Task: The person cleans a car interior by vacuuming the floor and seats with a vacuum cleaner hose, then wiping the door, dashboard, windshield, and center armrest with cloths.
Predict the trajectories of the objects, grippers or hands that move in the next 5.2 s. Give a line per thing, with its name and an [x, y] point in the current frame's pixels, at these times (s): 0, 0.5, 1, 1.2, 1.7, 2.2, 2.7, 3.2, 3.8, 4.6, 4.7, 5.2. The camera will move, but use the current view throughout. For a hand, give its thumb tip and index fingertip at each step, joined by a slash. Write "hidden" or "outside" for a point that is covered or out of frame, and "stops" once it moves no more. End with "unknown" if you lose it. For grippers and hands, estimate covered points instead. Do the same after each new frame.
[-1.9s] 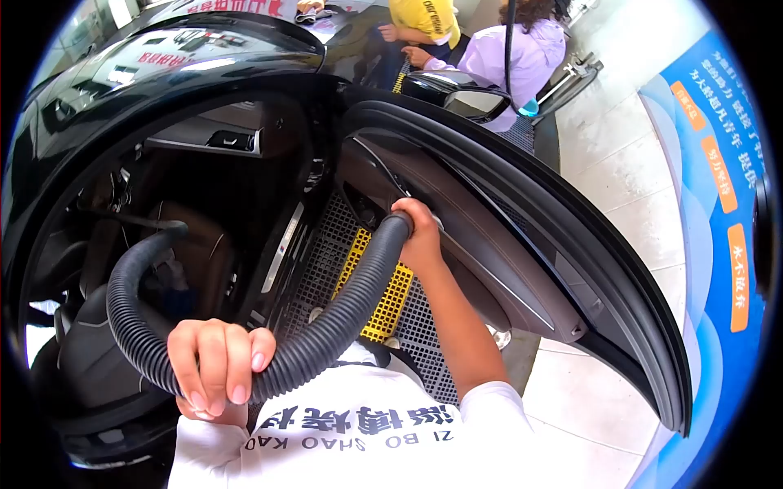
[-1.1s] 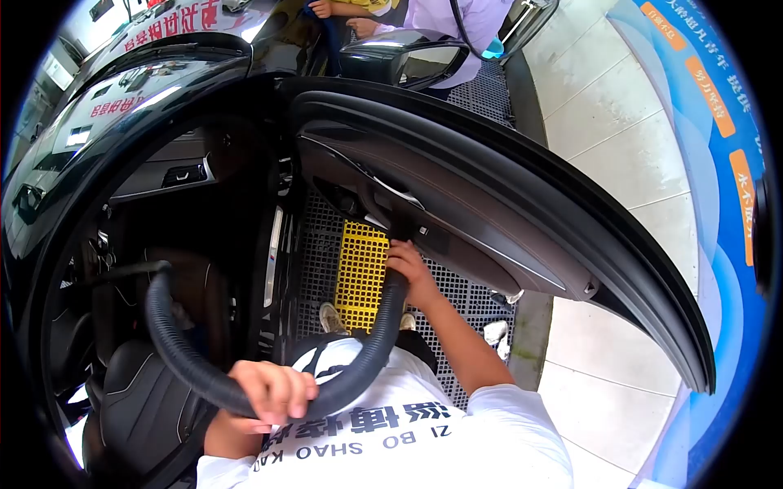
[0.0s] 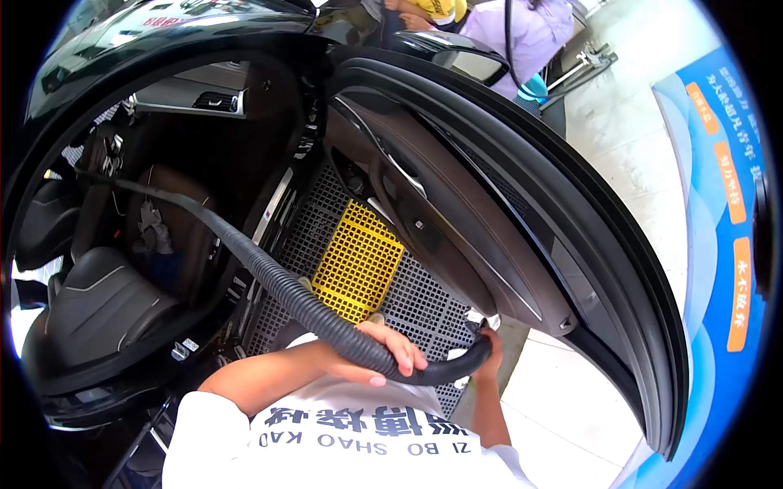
black ribbed vacuum hose: [324, 320] [201, 326] [146, 285] [161, 221] [183, 191] [194, 170] [163, 191] [73, 252] [73, 284] [280, 284] [264, 293] [184, 197]
left hand: [382, 387]/[405, 368] [334, 352]/[334, 303] [296, 282]/[293, 271] [296, 279]/[292, 270] [305, 261]/[303, 254] [306, 234]/[297, 225] [260, 218]/[254, 213] [133, 191]/[135, 186] [120, 205]/[116, 197] [241, 318]/[242, 309] [214, 295]/[213, 286] [240, 240]/[234, 219]
right hand: [475, 343]/[482, 334] [330, 294]/[332, 275] [365, 216]/[384, 201] [366, 213]/[384, 203] [372, 221]/[378, 212] [371, 223]/[388, 217] [358, 223]/[366, 208] [307, 309]/[307, 302] [305, 311]/[306, 305] [359, 268]/[362, 239] [354, 254]/[346, 219] [192, 218]/[179, 232]

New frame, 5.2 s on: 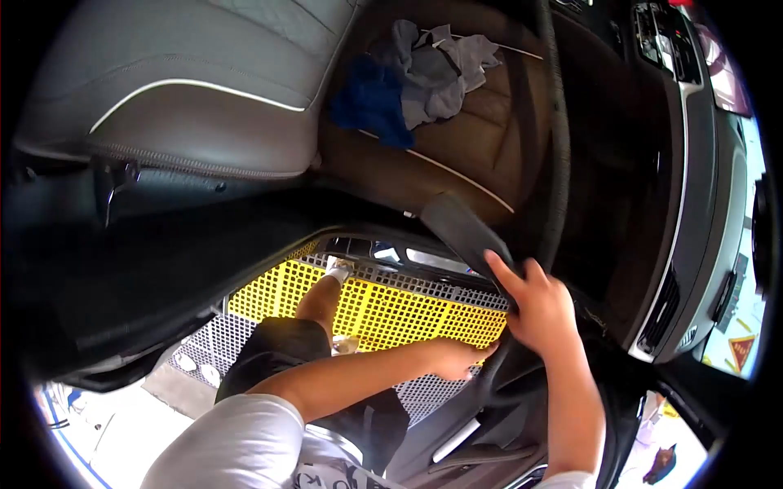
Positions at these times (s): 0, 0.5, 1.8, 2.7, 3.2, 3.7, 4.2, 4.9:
black ribbed vacuum hose: [551, 238] [528, 136] [553, 111] [518, 51] [565, 63] [554, 62] [522, 45] [559, 78]
blue microfiber cloth: [371, 100] [355, 92] outside outside outside outside outside outside
bunch of gray cloths: [438, 71] [436, 59] outside outside outside outside outside outside
left hand: [469, 377]/[498, 343] [449, 98]/[398, 56] outside outside outside outside outside outside
right hand: [522, 307]/[493, 257] [505, 219]/[468, 173] [502, 186]/[475, 150] [507, 105]/[468, 71] [549, 127]/[516, 100] [514, 87]/[491, 62] [433, 44]/[412, 25] [539, 159]/[512, 123]

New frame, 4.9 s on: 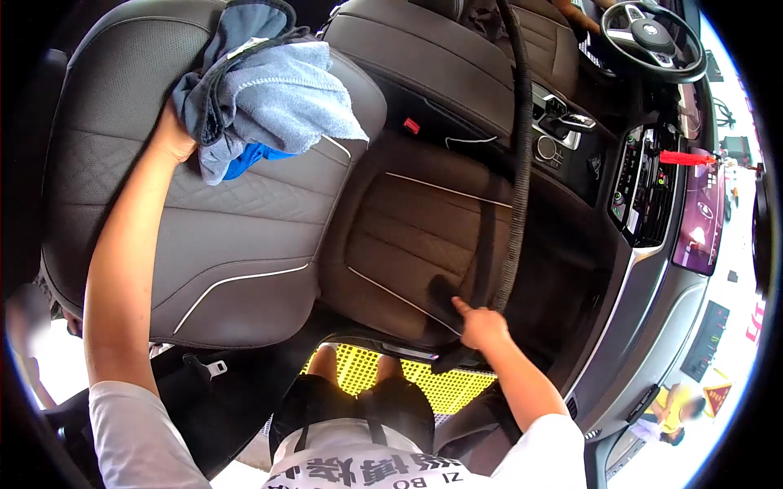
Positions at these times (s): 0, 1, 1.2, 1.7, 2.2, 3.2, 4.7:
black ribbed vacuum hose: [514, 251] [472, 286] [457, 298] [427, 309] [476, 295] stops
blue microfiber cloth: [254, 156] [255, 154] [255, 154] [238, 116] [320, 271] [472, 412] [523, 408]
bunch of gray cloths: [263, 95] [263, 95] [263, 95] [240, 62] [368, 233] [385, 243] [385, 243]

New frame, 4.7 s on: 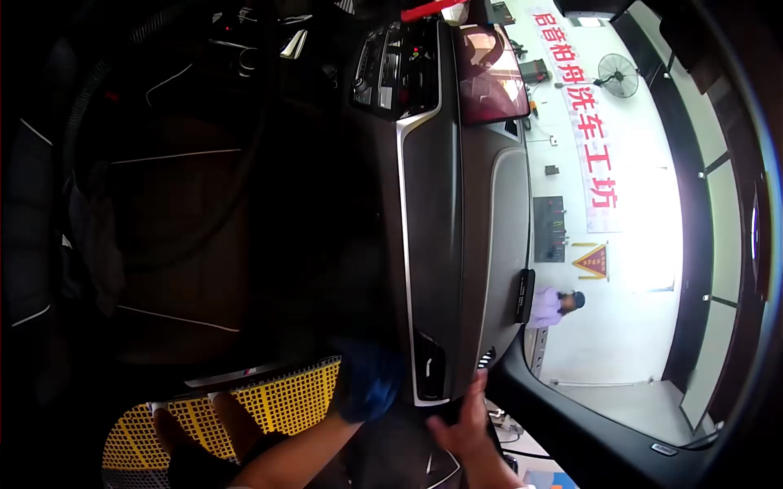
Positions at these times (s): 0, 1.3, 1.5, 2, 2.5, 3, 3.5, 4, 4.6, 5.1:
blue microfiber cloth: [369, 379] [371, 201] [378, 301] [375, 235] [393, 314] [372, 204] [398, 405] [396, 406] [374, 371] [368, 220]
left hand: [389, 378]/[384, 352] [379, 214]/[377, 200] [378, 291]/[383, 285] [386, 257]/[383, 232] [412, 322]/[413, 290] [385, 200]/[381, 179] [401, 371]/[421, 364] [398, 387]/[420, 387] [395, 356]/[397, 346] [384, 225]/[383, 209]
right hand: [425, 421]/[471, 385] [456, 344]/[492, 323] [457, 345]/[491, 323] stops

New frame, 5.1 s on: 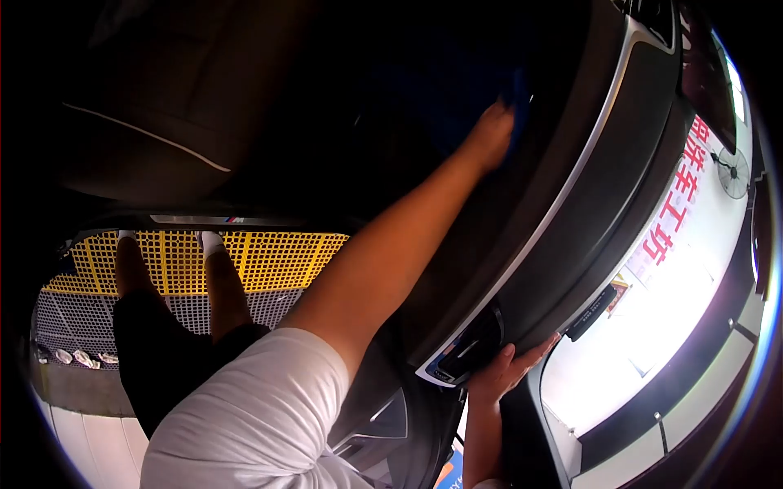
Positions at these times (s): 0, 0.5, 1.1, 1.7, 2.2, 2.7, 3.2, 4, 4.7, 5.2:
blue microfiber cloth: [495, 104] [376, 279] [311, 196] [366, 200] [424, 219] [357, 201] [237, 190] hidden [23, 220] hidden
left hand: [515, 123]/[523, 103] [392, 267]/[402, 262] [295, 238]/[309, 219] [361, 224]/[371, 209] [420, 219]/[420, 205] [355, 224]/[352, 209] [216, 210]/[218, 195] unknown
right hand: [512, 346]/[555, 336] [513, 345]/[555, 334] [510, 349]/[554, 335] [509, 358]/[548, 344] [483, 344]/[522, 322] [513, 354]/[547, 333] [520, 334]/[554, 326] [520, 319]/[559, 318] [508, 336]/[558, 327] [494, 320]/[517, 303]

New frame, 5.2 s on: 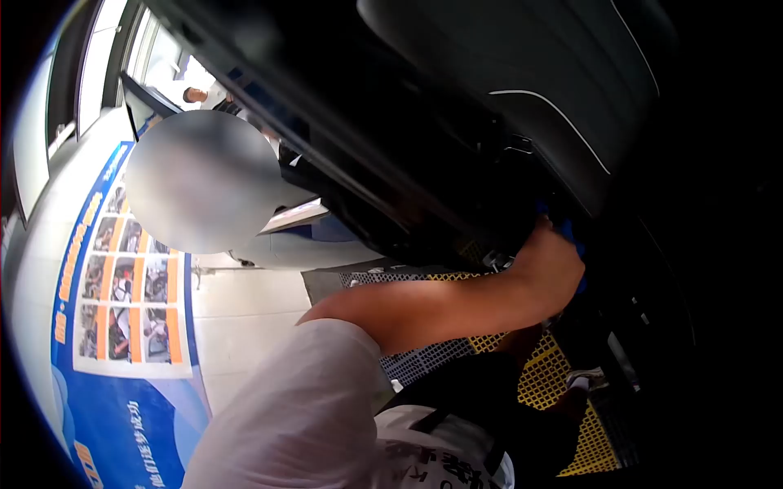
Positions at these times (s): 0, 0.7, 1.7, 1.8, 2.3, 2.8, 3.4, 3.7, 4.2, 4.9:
blue microfiber cloth: [563, 238] [596, 251] [587, 239] [587, 238] [588, 286] [596, 290] [606, 333] [612, 377] [621, 354] hidden
left hand: [547, 284]/[545, 271] [526, 391]/[534, 299] [462, 404]/[477, 386] [461, 402]/[470, 389] [456, 392]/[464, 381] [458, 402]/[465, 394] [490, 386]/[495, 377] [577, 411]/[598, 350] [614, 340]/[623, 345] [682, 245]/[677, 226]

